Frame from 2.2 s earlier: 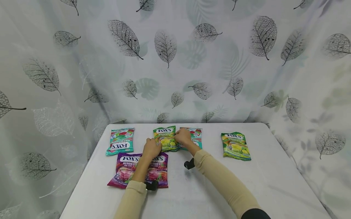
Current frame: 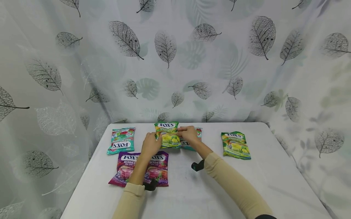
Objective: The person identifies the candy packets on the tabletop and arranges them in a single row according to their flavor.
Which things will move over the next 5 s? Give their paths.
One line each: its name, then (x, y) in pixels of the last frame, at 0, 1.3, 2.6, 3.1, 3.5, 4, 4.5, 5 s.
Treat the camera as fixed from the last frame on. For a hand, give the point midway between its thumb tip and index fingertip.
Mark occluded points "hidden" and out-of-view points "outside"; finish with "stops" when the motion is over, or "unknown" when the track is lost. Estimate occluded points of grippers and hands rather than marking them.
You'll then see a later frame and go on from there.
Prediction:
green Fox's candy packet: (168, 135) (174, 140) (180, 152) (180, 156) (181, 159) (181, 164) (181, 166) (182, 167)
left hand: (160, 136) (166, 142) (173, 154) (173, 157) (173, 160) (174, 165) (173, 168) (171, 164)
right hand: (178, 132) (185, 137) (192, 148) (192, 153) (193, 155) (193, 161) (193, 163) (193, 164)

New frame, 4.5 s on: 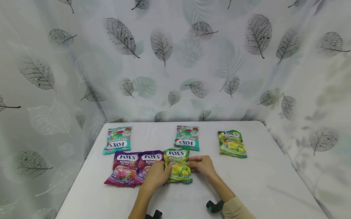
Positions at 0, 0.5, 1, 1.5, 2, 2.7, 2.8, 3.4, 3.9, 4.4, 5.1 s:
left hand: (170, 167) (168, 163) (183, 155) (204, 153) (213, 152) (220, 149) (221, 149) (224, 149) (224, 149) (225, 149) (223, 146)
right hand: (189, 162) (190, 163) (200, 155) (221, 148) (235, 145) (246, 144) (247, 144) (246, 145) (245, 145) (244, 143) (243, 140)

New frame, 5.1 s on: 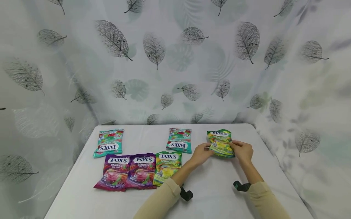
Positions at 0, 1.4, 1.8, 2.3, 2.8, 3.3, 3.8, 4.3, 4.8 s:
green Fox's candy packet: (220, 144) (214, 147) (212, 149) (206, 152) (203, 157) (200, 162) (197, 164) stops
left hand: (214, 148) (209, 151) (205, 155) (200, 159) (196, 164) (193, 168) (190, 171) (189, 172) (189, 174)
right hand: (233, 142) (227, 145) (224, 148) (219, 150) (215, 156) (212, 160) (208, 162) (207, 164) (207, 165)

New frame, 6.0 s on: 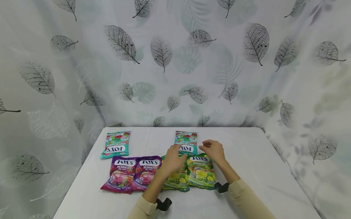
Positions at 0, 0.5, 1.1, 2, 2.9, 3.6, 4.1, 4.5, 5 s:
teal Fox's candy packet: (186, 143) (186, 143) (186, 143) (186, 143) (187, 141) (191, 141) (194, 141) (197, 141) (200, 142)
left hand: (185, 150) (183, 146) (182, 145) (180, 142) (180, 140) (184, 140) (187, 140) (190, 141) (193, 143)
right hand: (203, 145) (199, 145) (196, 145) (195, 144) (196, 141) (200, 141) (204, 141) (207, 142) (210, 143)

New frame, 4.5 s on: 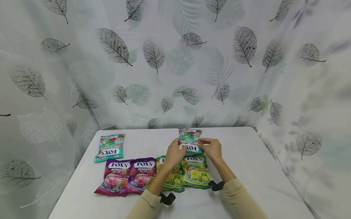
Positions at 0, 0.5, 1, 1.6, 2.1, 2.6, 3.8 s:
teal Fox's candy packet: (190, 141) (193, 141) (197, 143) (199, 145) (203, 147) (206, 149) (215, 160)
left hand: (184, 141) (187, 143) (190, 146) (194, 148) (197, 150) (200, 152) (210, 163)
right hand: (201, 142) (204, 143) (208, 145) (211, 147) (215, 149) (219, 151) (229, 162)

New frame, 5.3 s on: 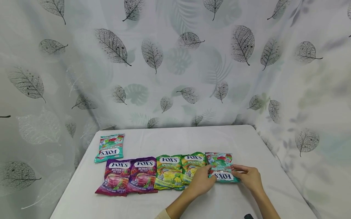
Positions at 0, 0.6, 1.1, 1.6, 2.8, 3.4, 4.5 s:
left hand: (215, 170) (215, 172) (212, 168) (206, 160) (169, 148) (150, 148) (105, 153)
right hand: (234, 170) (234, 170) (235, 162) (220, 149) (180, 143) (159, 142) (136, 146)

